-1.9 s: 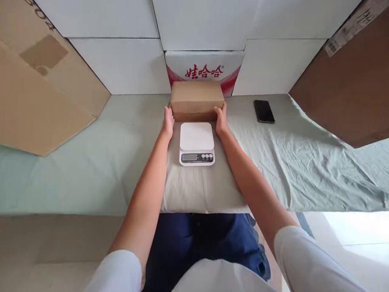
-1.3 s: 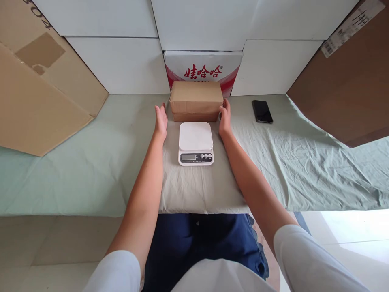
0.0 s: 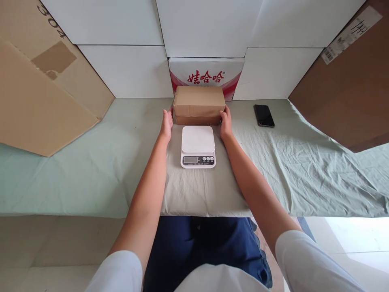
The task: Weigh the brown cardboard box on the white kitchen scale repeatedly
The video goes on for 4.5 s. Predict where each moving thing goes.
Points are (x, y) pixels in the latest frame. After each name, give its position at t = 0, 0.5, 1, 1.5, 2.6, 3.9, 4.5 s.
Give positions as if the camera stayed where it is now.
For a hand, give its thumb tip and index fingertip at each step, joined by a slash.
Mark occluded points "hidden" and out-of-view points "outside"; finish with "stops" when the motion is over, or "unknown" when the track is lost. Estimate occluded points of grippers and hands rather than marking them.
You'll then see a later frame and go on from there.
small brown cardboard box: (199, 105) (199, 105) (199, 105) (199, 105) (199, 122) stops
left hand: (162, 108)/(173, 105) (163, 108)/(175, 106) (164, 108)/(176, 106) (166, 108)/(178, 105) (161, 146)/(169, 131) (161, 146)/(172, 131) unknown

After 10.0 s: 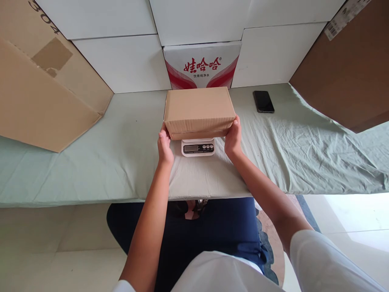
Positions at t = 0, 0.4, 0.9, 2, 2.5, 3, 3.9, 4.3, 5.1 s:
small brown cardboard box: (199, 113) (199, 113) (199, 113) (195, 90) (196, 96) (196, 96) (196, 96) (196, 96) (196, 91)
left hand: (158, 133)/(170, 119) (158, 133)/(170, 120) (159, 133)/(170, 119) (167, 100)/(175, 96) (167, 100)/(178, 98) (160, 101)/(171, 97) (165, 101)/(176, 99) (165, 101)/(176, 98) (162, 100)/(174, 94)
right hand: (235, 120)/(227, 114) (235, 120)/(227, 114) (235, 119)/(226, 113) (221, 91)/(216, 85) (220, 95)/(215, 91) (222, 96)/(217, 91) (219, 97)/(214, 92) (219, 97)/(215, 90) (221, 91)/(216, 80)

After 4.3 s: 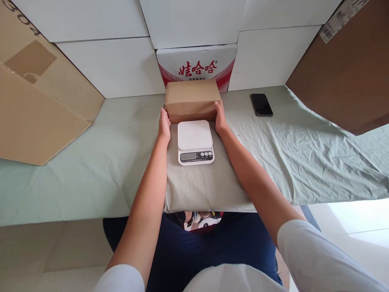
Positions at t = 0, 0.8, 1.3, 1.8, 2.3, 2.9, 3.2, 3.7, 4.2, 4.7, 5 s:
small brown cardboard box: (192, 101) (192, 95) (194, 116) stops
left hand: (160, 106)/(172, 102) (156, 106)/(169, 99) (149, 144)/(167, 126) (152, 146)/(168, 127) (153, 145)/(170, 128) (148, 145)/(163, 124) (147, 145)/(160, 125) (147, 145)/(159, 125) (150, 146)/(160, 125) stops
right hand: (217, 101)/(212, 93) (218, 95)/(213, 84) (224, 128)/(220, 110) (223, 131)/(220, 114) (224, 130)/(221, 112) (239, 123)/(233, 107) (237, 124)/(232, 109) (236, 124)/(229, 111) (236, 124)/(227, 112) (236, 124)/(225, 113) (236, 125)/(224, 114)

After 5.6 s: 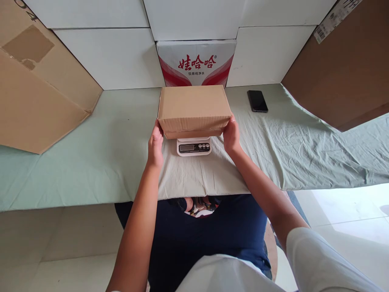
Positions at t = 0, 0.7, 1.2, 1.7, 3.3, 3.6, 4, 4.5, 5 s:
small brown cardboard box: (194, 111) (192, 101) (188, 91) (189, 94) (191, 94) (191, 94) (191, 95) (190, 87) (190, 105)
left hand: (152, 135)/(163, 117) (160, 124)/(164, 106) (164, 100)/(167, 94) (161, 101)/(167, 98) (155, 100)/(156, 96) (161, 100)/(167, 96) (159, 98)/(168, 96) (160, 97)/(166, 92) (149, 132)/(162, 117)
right hand: (232, 117)/(221, 107) (223, 109)/(217, 98) unknown

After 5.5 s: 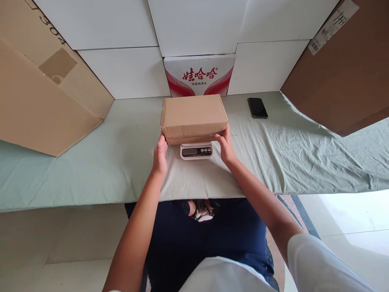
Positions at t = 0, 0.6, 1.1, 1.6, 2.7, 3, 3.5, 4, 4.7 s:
left hand: (157, 142)/(167, 128) (157, 142)/(168, 128) (155, 142)/(166, 127) (156, 143)/(168, 128) (158, 143)/(168, 128) (159, 143)/(170, 128) (151, 142)/(157, 124) (152, 141)/(158, 124) (154, 141)/(162, 124)
right hand: (215, 134)/(218, 115) (216, 133)/(218, 116) (216, 134)/(218, 117) (217, 133)/(217, 121) (217, 132)/(217, 119) (216, 132)/(217, 119) (229, 128)/(234, 114) (228, 127)/(231, 115) (227, 127)/(228, 117)

